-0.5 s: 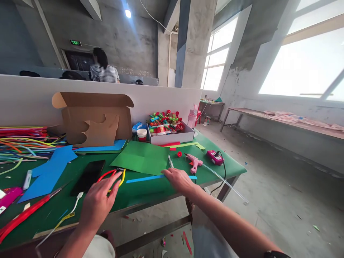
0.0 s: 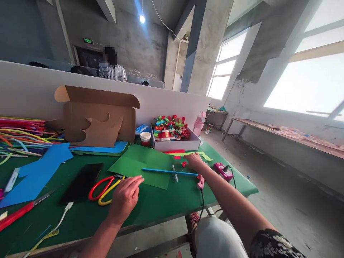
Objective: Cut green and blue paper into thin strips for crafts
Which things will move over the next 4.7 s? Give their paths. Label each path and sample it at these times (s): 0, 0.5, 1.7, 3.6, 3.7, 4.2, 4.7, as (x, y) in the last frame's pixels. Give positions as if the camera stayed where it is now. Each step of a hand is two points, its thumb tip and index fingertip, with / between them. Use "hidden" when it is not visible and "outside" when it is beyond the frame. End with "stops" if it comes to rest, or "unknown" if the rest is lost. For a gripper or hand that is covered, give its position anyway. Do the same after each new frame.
thin blue paper strip: (170, 172) (170, 172) (175, 154) (186, 160) stops
green paper sheet: (144, 165) (144, 165) (144, 165) hidden hidden hidden (159, 209)
white pen: (175, 173) (175, 173) (175, 173) (186, 170) (186, 164) (184, 164) (181, 164)
black smartphone: (82, 183) (82, 183) (82, 183) (82, 183) (82, 183) (88, 173) (90, 171)
left hand: (136, 183)/(147, 176) (136, 188)/(147, 187) (139, 190)/(149, 189) (181, 166)/(182, 167) (179, 169)/(182, 168) (87, 176)/(81, 168) (96, 173)/(87, 168)
right hand: (185, 164)/(182, 161) (189, 156)/(185, 154) (189, 151)/(184, 151) unknown

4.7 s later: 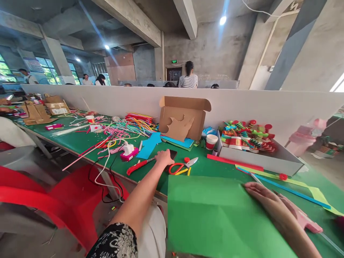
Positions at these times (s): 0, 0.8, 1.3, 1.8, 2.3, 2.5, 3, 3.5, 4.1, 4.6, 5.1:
green paper sheet: (223, 219) (205, 220) (212, 204) (209, 207) (207, 191) (206, 200) (205, 193) (205, 193) (205, 196) stops
red and yellow scissors: (184, 167) (186, 165) (195, 158) (190, 159) stops
left hand: (172, 159)/(167, 154) (179, 171)/(178, 166) (189, 166)/(192, 162) (185, 227)/(200, 202) (177, 191)/(181, 190) (177, 194)/(173, 192) (177, 178)/(172, 186) (176, 182)/(170, 187) (177, 182)/(171, 189) stops
right hand: (245, 187)/(246, 187) (236, 198)/(231, 197) (240, 190)/(234, 189) (223, 199)/(220, 189) (238, 217)/(231, 215) (242, 221)/(248, 233) (241, 205)/(244, 217) (243, 205)/(241, 208) (245, 211)/(250, 223) (245, 211)/(247, 220) (245, 211)/(247, 218)

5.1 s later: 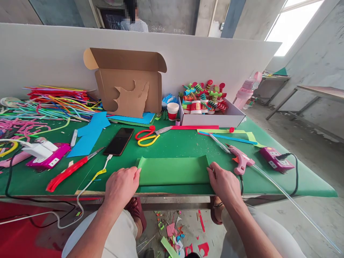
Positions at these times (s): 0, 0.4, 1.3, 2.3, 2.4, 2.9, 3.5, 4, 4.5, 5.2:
red utility knife: (72, 169) (72, 169) (72, 169) (72, 169) (72, 169) (72, 169) (72, 169) (72, 169) (72, 169) (77, 164)
left hand: (138, 169)/(134, 179) (137, 170)/(133, 180) (135, 170)/(132, 175) (133, 173)/(152, 167) (134, 172)/(152, 167) (160, 175)/(168, 164) (172, 199)/(164, 169) (141, 199)/(139, 174) (139, 205)/(137, 176) (71, 162)/(78, 158)
right hand: (209, 168)/(211, 174) (209, 168)/(210, 173) (210, 170)/(210, 172) (144, 206)/(151, 175) (151, 205)/(156, 175) (184, 196)/(180, 175) (183, 195)/(181, 172) (150, 181)/(154, 163) (166, 176)/(172, 158) (169, 165)/(173, 150)

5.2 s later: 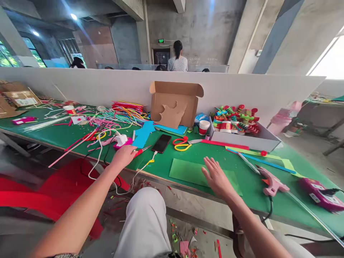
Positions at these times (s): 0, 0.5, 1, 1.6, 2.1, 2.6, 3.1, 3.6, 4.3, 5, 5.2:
red utility knife: (138, 153) (140, 153) (159, 158) (156, 171) (157, 172) (155, 174) (157, 175) (160, 176) (164, 177) (167, 178) (168, 178)
left hand: (136, 150)/(137, 149) (137, 157)/(142, 151) (154, 159)/(157, 159) (153, 170)/(158, 171) (151, 172)/(158, 172) (151, 173)/(158, 172) (153, 174)/(160, 173) (155, 175)/(163, 173) (158, 176)/(166, 175) (164, 177)/(171, 177) (163, 178)/(170, 176)
right hand: (200, 168)/(202, 159) (188, 167)/(189, 158) (186, 168)/(189, 159) (184, 169)/(186, 159) stops

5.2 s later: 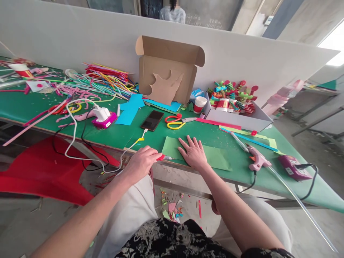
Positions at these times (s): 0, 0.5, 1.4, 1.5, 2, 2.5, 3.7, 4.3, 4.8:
red utility knife: (160, 158) (160, 159) (168, 160) (169, 160) (171, 161) (177, 162) (184, 164) stops
left hand: (155, 158)/(163, 156) (157, 158)/(164, 157) (165, 161)/(170, 158) (165, 161)/(171, 158) (169, 162)/(174, 159) (174, 163)/(179, 160) (179, 164)/(185, 162) stops
right hand: (178, 147)/(179, 138) (194, 157)/(185, 153) (194, 158)/(185, 153) (194, 158)/(185, 152) (193, 158)/(184, 153) (193, 158)/(184, 153) (205, 158)/(196, 152) (205, 158)/(196, 152) (202, 157)/(194, 151)

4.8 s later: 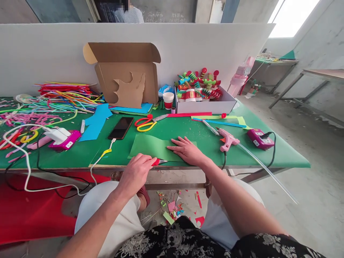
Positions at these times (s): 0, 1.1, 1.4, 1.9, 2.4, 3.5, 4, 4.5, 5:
red utility knife: (155, 162) (158, 164) (162, 164) (165, 164) (169, 164) (179, 166) (171, 172) (160, 171) (159, 173)
left hand: (151, 164)/(159, 160) (154, 166)/(161, 161) (158, 166)/(164, 161) (161, 166)/(168, 162) (164, 167)/(171, 163) (174, 168)/(181, 164) (167, 173)/(176, 168) (155, 174)/(163, 169) (153, 175)/(161, 172)

